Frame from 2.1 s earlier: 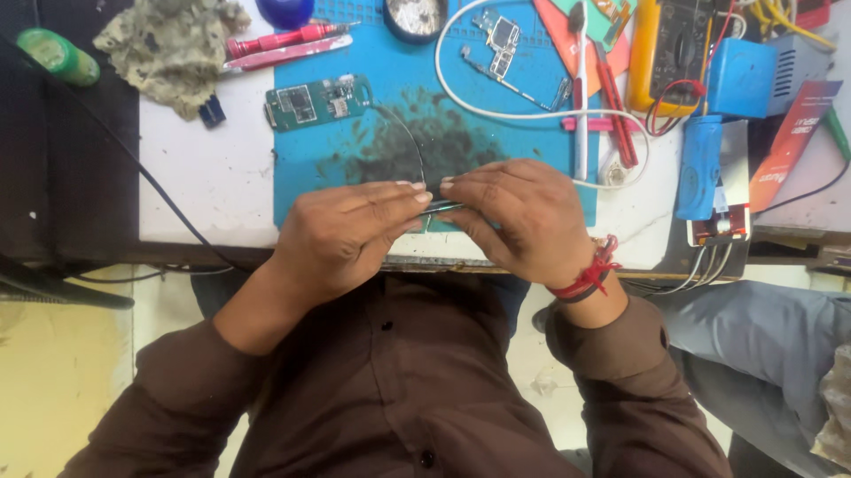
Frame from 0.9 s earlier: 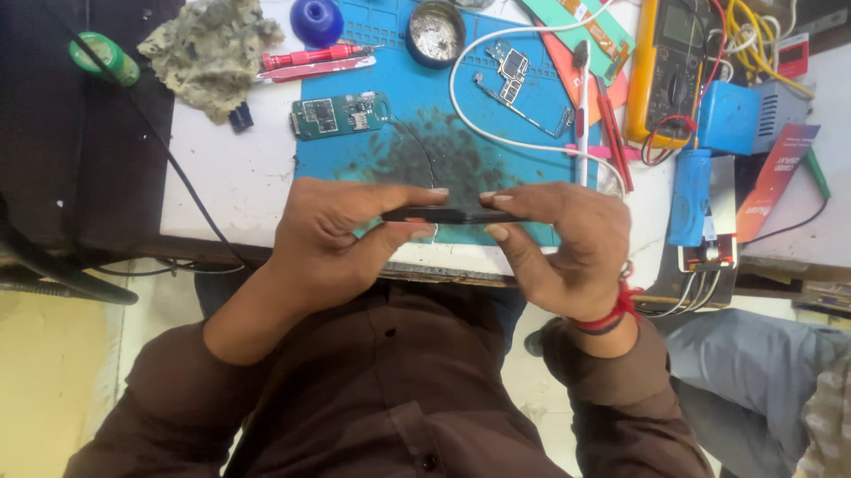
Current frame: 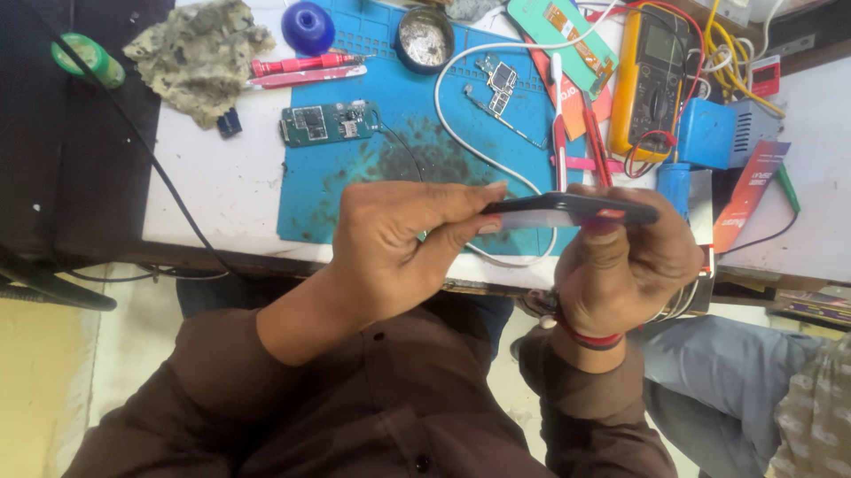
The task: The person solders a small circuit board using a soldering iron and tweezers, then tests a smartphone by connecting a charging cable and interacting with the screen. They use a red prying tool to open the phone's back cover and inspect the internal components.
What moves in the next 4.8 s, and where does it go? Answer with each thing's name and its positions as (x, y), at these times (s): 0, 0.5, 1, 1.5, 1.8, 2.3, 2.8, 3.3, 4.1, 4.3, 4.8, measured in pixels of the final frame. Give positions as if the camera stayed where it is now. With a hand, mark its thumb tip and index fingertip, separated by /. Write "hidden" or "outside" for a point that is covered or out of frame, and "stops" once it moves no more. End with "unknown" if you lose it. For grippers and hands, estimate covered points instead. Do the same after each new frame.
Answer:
black smartphone: (548, 211) (558, 201) (540, 207) (501, 218) (497, 225) (470, 212) (388, 183) (385, 164) (390, 157) (389, 152) (387, 147)
red utility knife: (596, 141) (596, 141) (596, 141) (596, 141) (596, 141) (596, 141) (596, 141) (659, 125) (539, 255) (535, 257) (521, 259)
left hand: (497, 217)/(504, 187) (500, 216)/(501, 190) (507, 224)/(502, 188) (475, 239)/(497, 206) (473, 242)/(492, 210) (487, 271)/(494, 254) (420, 211)/(396, 141) (413, 186)/(386, 129) (427, 184)/(384, 137) (428, 176)/(389, 141) (430, 172)/(395, 141)
right hand: (607, 221)/(620, 196) (633, 213)/(626, 184) (613, 206)/(603, 181) (528, 239)/(593, 196) (514, 243)/(538, 225) (505, 236)/(529, 222) (518, 216)/(536, 189) (635, 153)/(634, 141) (490, 243)/(510, 209) (479, 233)/(508, 213) (458, 223)/(482, 210)

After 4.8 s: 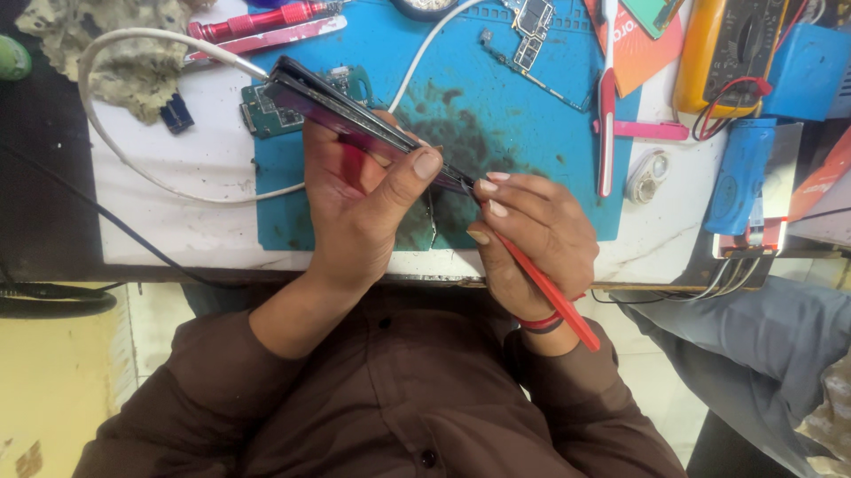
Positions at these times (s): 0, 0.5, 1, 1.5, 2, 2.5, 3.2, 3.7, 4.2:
black smartphone: (370, 129) (362, 129) (361, 125) (363, 123) (376, 151) (375, 156) (381, 156) (390, 162) (387, 160)
red utility knife: (537, 276) (525, 293) (497, 289) (508, 288) (575, 270) (567, 280) (585, 259) (583, 217) (586, 238)
left hand: (426, 159)/(380, 120) (431, 158)/(374, 125) (426, 151)/(372, 114) (426, 148)/(371, 111) (415, 182)/(371, 120) (411, 193)/(374, 116) (422, 198)/(379, 114) stops
right hand: (463, 221)/(491, 207) (465, 204)/(479, 203) (467, 201)/(459, 202) (465, 206)/(479, 203) (512, 229)/(528, 203) (483, 241)/(497, 223) (490, 233)/(497, 214) (503, 221)/(500, 203) (508, 233)/(508, 212)

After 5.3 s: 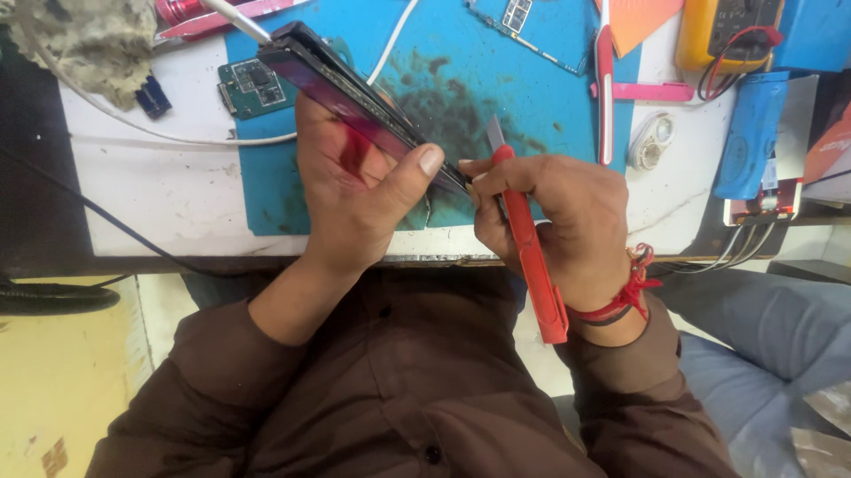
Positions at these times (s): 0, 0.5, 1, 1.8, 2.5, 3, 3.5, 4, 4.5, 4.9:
black smartphone: (368, 116) (363, 112) (365, 102) (370, 116) (382, 124) (380, 124) (385, 124) (372, 105) (362, 104) (360, 105)
red utility knife: (528, 243) (528, 237) (519, 239) (573, 217) (548, 157) (589, 181) (546, 162) (550, 275) (515, 285) (489, 289)
left hand: (426, 155)/(369, 99) (426, 153)/(366, 82) (426, 152)/(372, 78) (428, 159)/(370, 99) (429, 173)/(386, 106) (427, 170)/(383, 110) (431, 171)/(386, 95) (429, 130)/(378, 95) (424, 124)/(367, 91) (423, 116)/(364, 90)
right hand: (471, 188)/(489, 182) (469, 183)/(490, 173) (473, 188)/(488, 173) (493, 204)/(495, 178) (505, 171)/(483, 160) (507, 200)/(498, 182) (511, 171)/(486, 170) (483, 203)/(501, 185) (468, 197)/(473, 189) (467, 197)/(443, 189)

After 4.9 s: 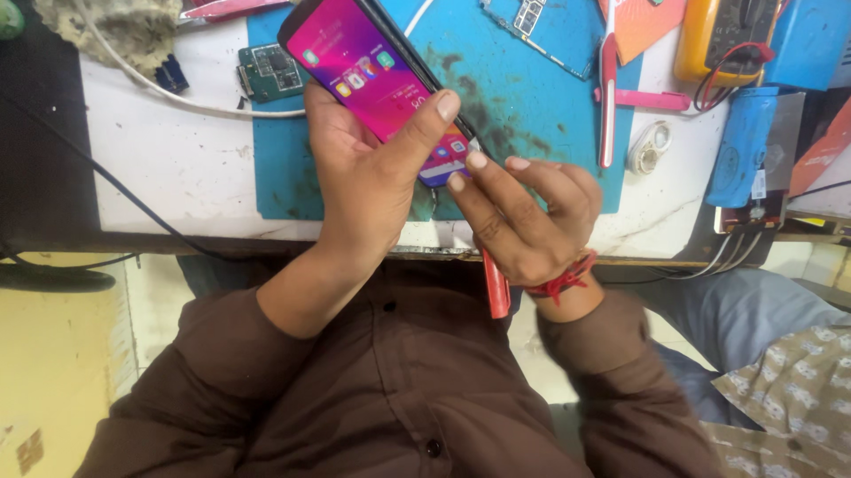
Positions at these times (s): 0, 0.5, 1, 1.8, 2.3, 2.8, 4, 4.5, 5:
black smartphone: (379, 88) (404, 92) (388, 92) (385, 75) (377, 76) (378, 97) (361, 93) (421, 143) (405, 153)
red utility knife: (493, 272) (624, 251) (462, 186) (480, 149) (539, 87) (553, 13) stops
left hand: (439, 102)/(382, 75) (457, 114)/(395, 65) (448, 114)/(381, 64) (454, 102)/(384, 59) (432, 102)/(377, 57) (380, 107)/(359, 58) (382, 116)/(351, 64) (418, 245)/(409, 188) (398, 185)/(408, 163)
right hand: (473, 186)/(453, 175) (558, 174)/(551, 154) (501, 168)/(473, 119) (520, 145)/(489, 118) (549, 114)/(537, 95) (467, 166)/(497, 106) (435, 162)/(447, 116) (474, 163)/(474, 129) (486, 172)/(492, 133)

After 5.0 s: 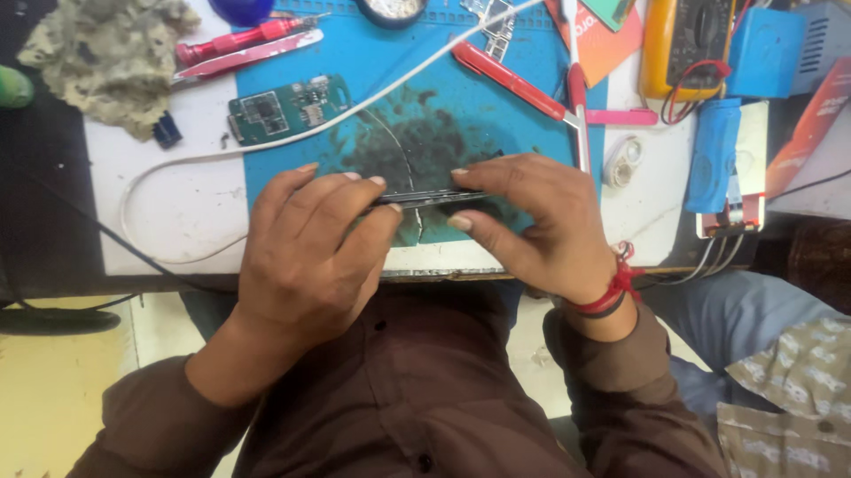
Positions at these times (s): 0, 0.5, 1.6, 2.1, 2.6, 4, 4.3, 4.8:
black smartphone: (388, 199) (387, 202) (389, 199) (390, 199) (392, 198) (394, 199) (395, 204) (394, 236)
red utility knife: (512, 82) (506, 76) (714, 218) (473, 285) (481, 280) (520, 284) (534, 249) (585, 249)
left hand: (384, 229)/(391, 210) (398, 230)/(382, 215) (400, 228)/(383, 206) (399, 231)/(382, 204) (401, 229)/(382, 205) (405, 230)/(384, 203) (395, 232)/(386, 218) (390, 276)/(401, 229)
right hand: (467, 210)/(469, 175) (536, 100)/(550, 97) (650, 212)/(666, 207) (445, 260)/(449, 244) (465, 262)/(447, 239) (495, 246)/(513, 226) (511, 224)/(545, 184) (596, 246)/(602, 182)

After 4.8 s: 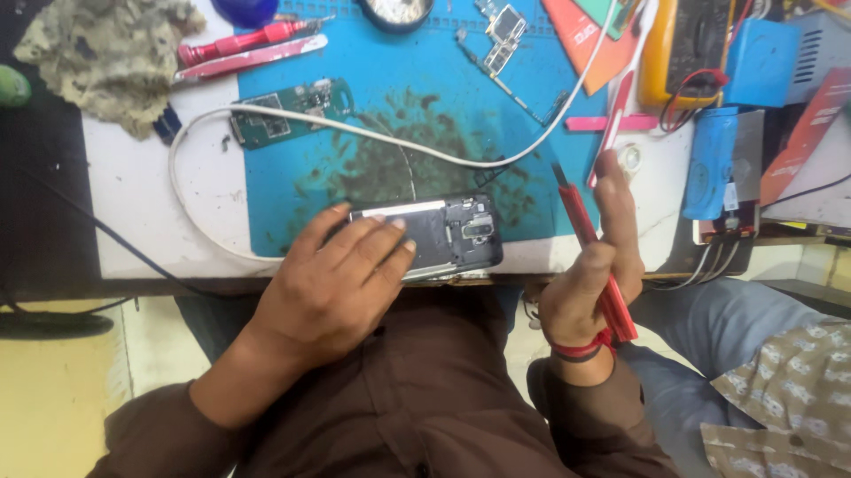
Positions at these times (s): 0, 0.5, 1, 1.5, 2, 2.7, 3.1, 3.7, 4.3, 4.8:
black smartphone: (399, 242) (400, 217) (373, 211) (369, 212) (373, 210) (390, 190) (399, 195) (397, 210) (395, 204) (401, 198)
red utility knife: (596, 259) (496, 246) (474, 222) (465, 220) (458, 220) (481, 169) (497, 219) (439, 193) (438, 178) (464, 192)
left hand: (395, 281)/(406, 234) (381, 268)/(392, 168) (355, 265)/(349, 170) (355, 263)/(322, 157) (353, 250)/(345, 158) (367, 210)/(364, 153) (360, 197)/(370, 178) (361, 195)/(365, 178) (360, 192)/(363, 175) (364, 188)/(367, 177)
right hand: (602, 254)/(608, 191) (450, 270)/(493, 192) (432, 255)/(467, 170) (423, 256)/(462, 170) (418, 255)/(457, 165) (433, 198)/(457, 152) (443, 205)/(466, 172) (439, 197)/(435, 168) (437, 195)/(457, 166) (451, 196)/(490, 177)

